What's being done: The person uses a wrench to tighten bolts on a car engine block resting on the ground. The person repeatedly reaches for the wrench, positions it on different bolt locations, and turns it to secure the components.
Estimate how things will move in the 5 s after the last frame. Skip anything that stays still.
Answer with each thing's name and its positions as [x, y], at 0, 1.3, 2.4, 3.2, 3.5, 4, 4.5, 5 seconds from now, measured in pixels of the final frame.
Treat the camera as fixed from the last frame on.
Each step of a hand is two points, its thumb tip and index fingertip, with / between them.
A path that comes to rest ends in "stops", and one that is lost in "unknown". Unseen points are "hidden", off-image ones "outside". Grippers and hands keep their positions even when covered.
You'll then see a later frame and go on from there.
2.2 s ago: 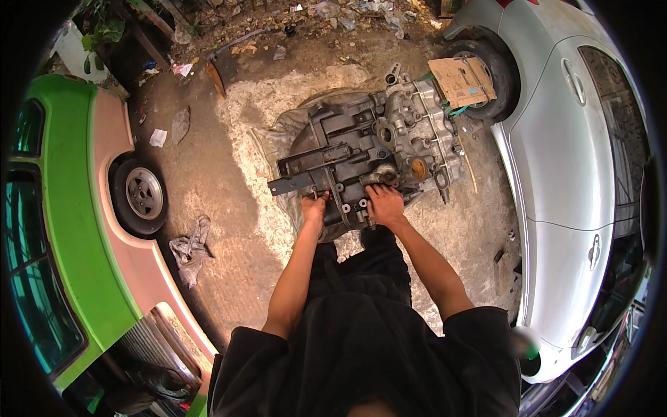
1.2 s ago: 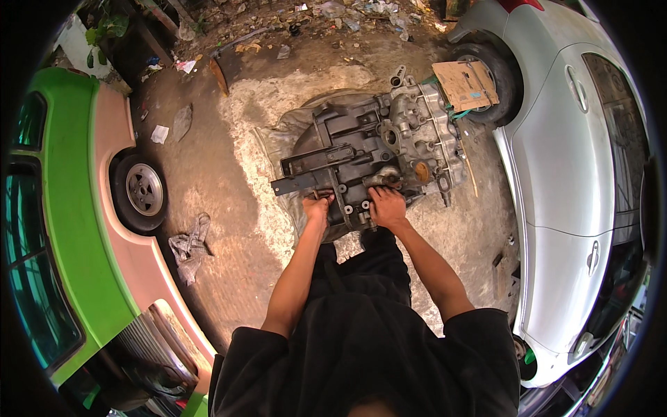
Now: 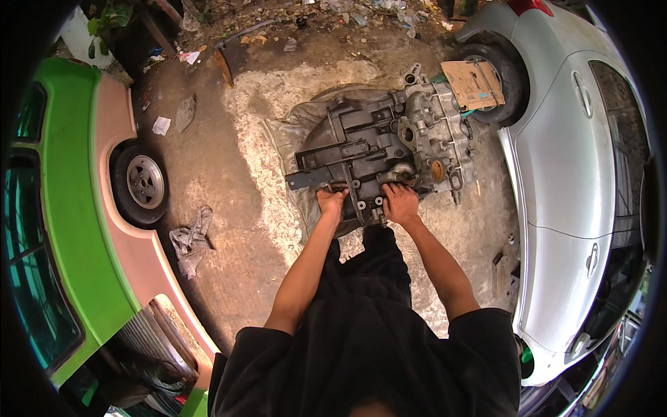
small metal wrench: [333, 189] [333, 190] [312, 173] [291, 127] [300, 134] [323, 138] stops
left hand: [344, 190]/[341, 184] [341, 190]/[337, 189] [327, 173]/[321, 169] [306, 130]/[304, 128] [311, 138]/[311, 138] [333, 144]/[332, 144] stops
right hand: [386, 199]/[384, 185] [385, 198]/[385, 186] [358, 160]/[354, 152] [335, 147]/[355, 130] [332, 142]/[351, 133] [355, 146]/[364, 137] stops

